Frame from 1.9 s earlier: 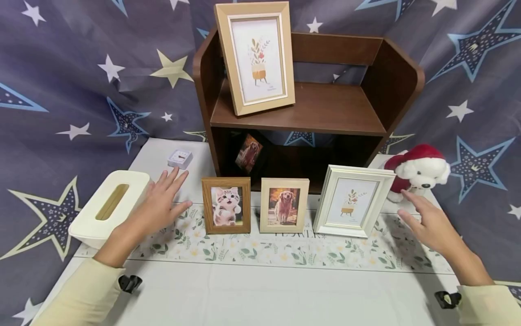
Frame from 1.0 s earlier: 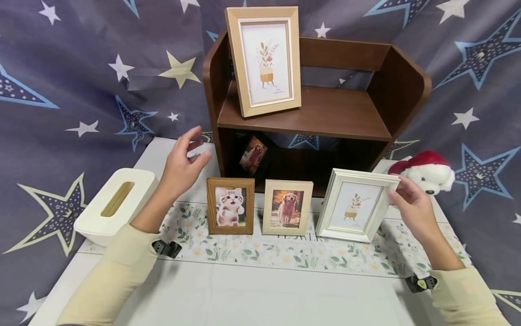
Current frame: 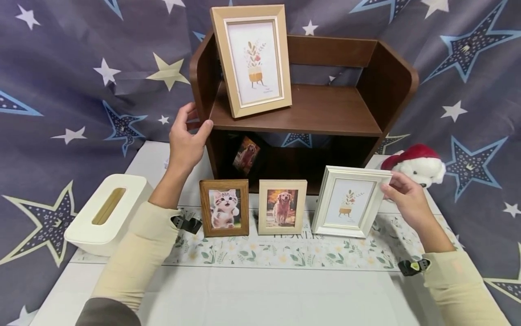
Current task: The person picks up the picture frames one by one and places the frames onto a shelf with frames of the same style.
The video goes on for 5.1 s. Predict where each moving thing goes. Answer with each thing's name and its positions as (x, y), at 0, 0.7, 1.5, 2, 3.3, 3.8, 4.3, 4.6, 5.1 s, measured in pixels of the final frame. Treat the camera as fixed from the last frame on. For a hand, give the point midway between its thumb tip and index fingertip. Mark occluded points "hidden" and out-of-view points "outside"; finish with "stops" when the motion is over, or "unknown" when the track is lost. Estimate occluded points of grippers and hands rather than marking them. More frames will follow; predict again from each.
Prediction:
white picture frame with plant print: (349, 202) (350, 202) (362, 196) (369, 188) (380, 154) (385, 129) (393, 99) (388, 83) (377, 71)
right hand: (374, 181) (377, 180) (393, 172) (406, 162) (429, 126) (444, 95) (457, 59) (449, 46) (431, 36)

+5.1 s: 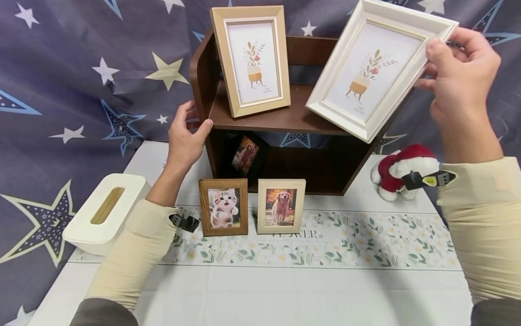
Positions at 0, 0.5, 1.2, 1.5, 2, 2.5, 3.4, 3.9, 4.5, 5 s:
white picture frame with plant print: (374, 72) (367, 69) (357, 66) stops
right hand: (427, 37) (410, 37) (395, 38) (390, 40) (387, 41) (386, 40) (389, 59) (386, 85) (379, 112) (369, 129)

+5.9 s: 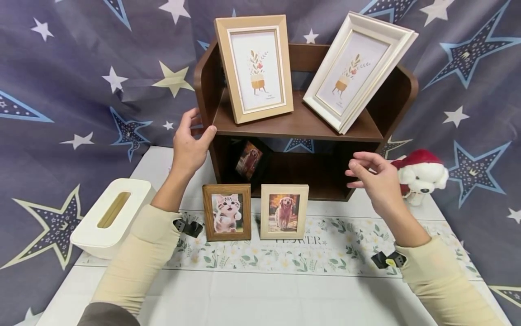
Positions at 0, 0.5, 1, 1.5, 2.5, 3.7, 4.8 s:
beige picture frame with dog photo: (284, 212) (284, 212) (284, 212) (284, 212) (283, 211) (288, 201) (296, 180)
right hand: (345, 160) (325, 173) (313, 181) (303, 187) (298, 192) (305, 185) (314, 168)

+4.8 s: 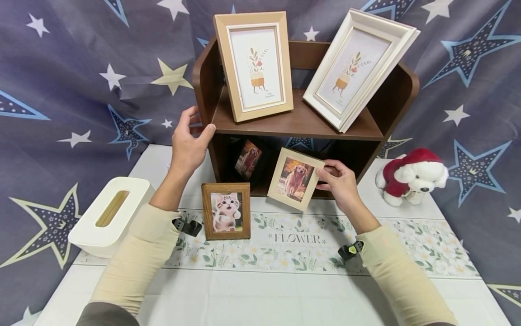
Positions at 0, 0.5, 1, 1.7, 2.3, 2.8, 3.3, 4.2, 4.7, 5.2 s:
beige picture frame with dog photo: (296, 179) (297, 173) (295, 169) (288, 167) (285, 165) stops
right hand: (314, 167) (314, 162) (311, 159) (303, 158) (300, 155) (298, 153) (296, 153) (296, 153) (297, 157) (297, 163)

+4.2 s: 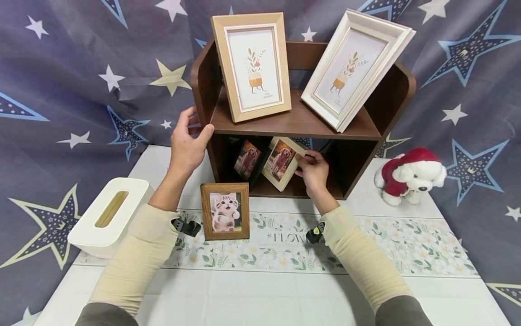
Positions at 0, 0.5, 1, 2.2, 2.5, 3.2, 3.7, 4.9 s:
right hand: (294, 153) (296, 157) (296, 163) (274, 177) (268, 179) (257, 182) (249, 185) (240, 191)

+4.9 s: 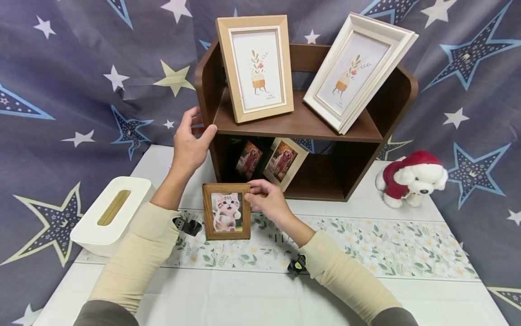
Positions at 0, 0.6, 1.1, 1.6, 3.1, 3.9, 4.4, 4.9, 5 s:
brown wooden picture frame with kitten photo: (226, 211) (227, 212) (227, 211) (228, 210) (254, 204) (276, 204) (291, 199) (306, 194) (310, 193)
right hand: (241, 191) (241, 192) (241, 192) (243, 190) (272, 186) (295, 188) (311, 185) (327, 182) (331, 181)

